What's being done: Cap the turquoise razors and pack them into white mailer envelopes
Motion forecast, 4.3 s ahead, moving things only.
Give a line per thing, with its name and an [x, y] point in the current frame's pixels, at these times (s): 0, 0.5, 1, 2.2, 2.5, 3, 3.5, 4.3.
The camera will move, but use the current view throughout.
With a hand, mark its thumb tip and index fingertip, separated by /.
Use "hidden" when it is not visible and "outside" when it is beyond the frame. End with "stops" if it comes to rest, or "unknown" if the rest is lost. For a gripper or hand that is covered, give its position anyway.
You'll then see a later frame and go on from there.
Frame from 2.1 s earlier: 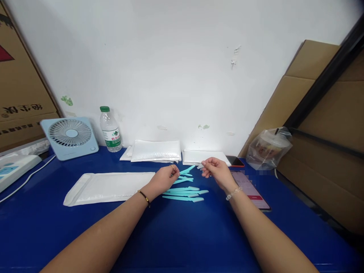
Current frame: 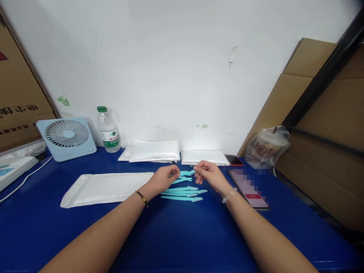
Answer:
clear razor cap: [193, 169] [201, 169] [201, 165] [192, 167] [192, 169] [192, 169] stops
left hand: [180, 174]/[179, 176] [177, 182]/[177, 179] [175, 174]/[175, 178] [182, 173]/[182, 178] stops
right hand: [196, 167]/[197, 170] [204, 172]/[201, 170] [201, 166]/[199, 164] [194, 168]/[193, 167] [192, 172]/[190, 168] [193, 170]/[192, 167] [194, 169]/[194, 166] [195, 169]/[194, 163]

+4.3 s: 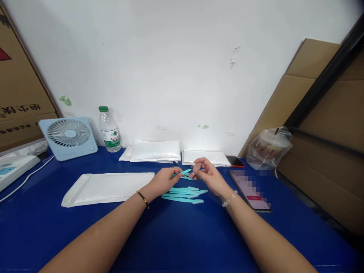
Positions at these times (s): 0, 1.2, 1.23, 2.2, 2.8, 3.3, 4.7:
turquoise razor: [183, 173] [184, 175] [184, 175] [185, 182] [184, 185] hidden hidden
clear razor cap: [195, 168] [194, 170] [194, 170] [194, 179] hidden hidden hidden
left hand: [183, 174]/[183, 178] [184, 176]/[184, 180] [184, 176]/[184, 180] [188, 182]/[186, 189] [174, 178]/[175, 180] [174, 178]/[175, 181] [178, 173]/[181, 172]
right hand: [196, 170]/[195, 163] [197, 165]/[192, 167] [197, 166]/[192, 167] [197, 166]/[193, 167] [202, 173]/[200, 173] [198, 170]/[197, 169] [196, 166]/[193, 169]

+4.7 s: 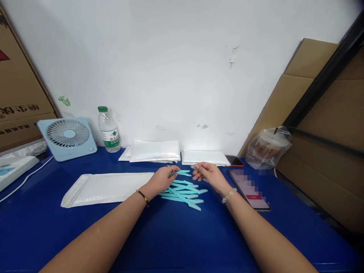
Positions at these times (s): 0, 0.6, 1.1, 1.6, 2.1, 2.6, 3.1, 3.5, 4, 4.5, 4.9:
turquoise razor: [178, 172] [182, 174] [182, 178] [180, 184] [179, 181] stops
clear razor cap: [193, 168] [189, 173] [186, 177] [187, 184] [186, 179] [185, 179] hidden hidden hidden hidden hidden
left hand: [178, 173]/[181, 171] [179, 174]/[182, 173] [181, 179]/[182, 181] [179, 185]/[178, 185] [175, 179]/[176, 184] [177, 181]/[177, 183] [170, 173]/[173, 169] [169, 175]/[169, 176] [169, 175]/[169, 176] [171, 175]/[172, 175] [170, 175]/[172, 176]
right hand: [196, 166]/[193, 169] [191, 172]/[189, 170] [188, 179]/[184, 176] [203, 182]/[199, 180] [206, 184]/[203, 183] [202, 176]/[196, 176] [197, 172]/[197, 171] [196, 174]/[196, 175] [195, 175]/[194, 176] [207, 171]/[202, 169] [200, 172]/[198, 161]

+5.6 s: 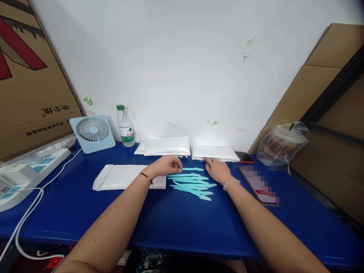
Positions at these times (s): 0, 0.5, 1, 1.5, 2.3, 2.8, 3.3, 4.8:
bunch of turquoise razors: [192, 186] [195, 191] [195, 193] [199, 196] [196, 197] stops
clear razor cap: hidden hidden hidden hidden [208, 163] [210, 159] [204, 165] [199, 171]
left hand: [182, 172]/[182, 170] [194, 200]/[195, 179] [192, 203]/[193, 181] [193, 196]/[195, 183] [185, 166]/[183, 168] [186, 170]/[185, 171] [186, 171]/[185, 171] [194, 191]/[194, 167]
right hand: [207, 164]/[205, 158] [208, 165]/[210, 159] [203, 165]/[208, 157] [204, 165]/[200, 158] [212, 164]/[209, 162] [210, 162]/[207, 158] [208, 163]/[207, 161] [199, 169]/[201, 174]

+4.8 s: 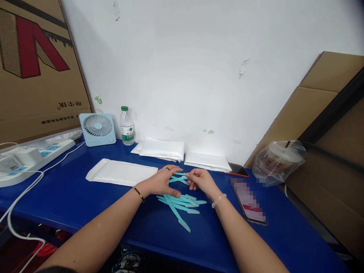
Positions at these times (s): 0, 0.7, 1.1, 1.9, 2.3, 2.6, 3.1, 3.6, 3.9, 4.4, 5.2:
white bubble mailer envelope: [122, 173] [122, 173] [122, 173] [122, 173] [122, 173] [122, 173] [122, 173] [122, 173] [134, 175] [131, 193] [153, 194]
bunch of turquoise razors: [181, 203] [187, 189] [184, 186] [187, 184] [193, 177] [190, 178] [195, 175] [205, 169] [209, 169] [207, 171] [201, 174]
left hand: [178, 195]/[182, 172] [182, 192]/[181, 179] [182, 191]/[180, 185] [183, 192]/[182, 185] [190, 183]/[189, 179] [194, 183]/[193, 180] [197, 187]/[191, 156] [153, 183]/[157, 174] [137, 200]/[152, 192] [143, 207]/[137, 200] [152, 203]/[163, 170]
right hand: [187, 174]/[189, 180] [188, 185]/[193, 174] [196, 188]/[191, 185] [192, 191]/[190, 187] [203, 165]/[200, 164] [198, 170]/[193, 159] [188, 173]/[182, 169] [200, 164]/[201, 164] [202, 164]/[203, 165] [204, 163]/[200, 171] [198, 165]/[194, 173]

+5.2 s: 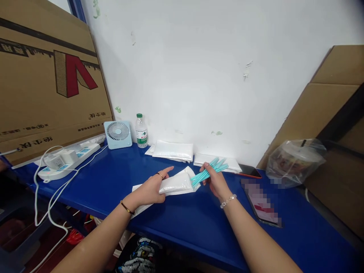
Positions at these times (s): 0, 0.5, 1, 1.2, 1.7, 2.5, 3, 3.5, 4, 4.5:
white bubble mailer envelope: [165, 189] [182, 182] [188, 150] [187, 147] [189, 147] [197, 147] [191, 142] [216, 150] [217, 153] [217, 153]
bunch of turquoise razors: [208, 172] [216, 150] [206, 136] hidden hidden hidden hidden hidden hidden hidden
left hand: [164, 196]/[173, 168] [194, 186]/[194, 153] [203, 153]/[198, 129] [203, 152]/[196, 129] [200, 157]/[199, 129] [200, 148]/[204, 141] [193, 143]/[193, 122] [174, 125]/[177, 119] [169, 158]/[170, 140] [181, 168]/[190, 144]
right hand: [205, 164]/[201, 171] [211, 143]/[207, 153] [197, 136]/[196, 137] [199, 134]/[199, 133] [199, 147]/[203, 146] [206, 151]/[209, 146] [210, 134]/[208, 134] [236, 149]/[237, 152] [191, 149]/[194, 146] [191, 148]/[193, 145]

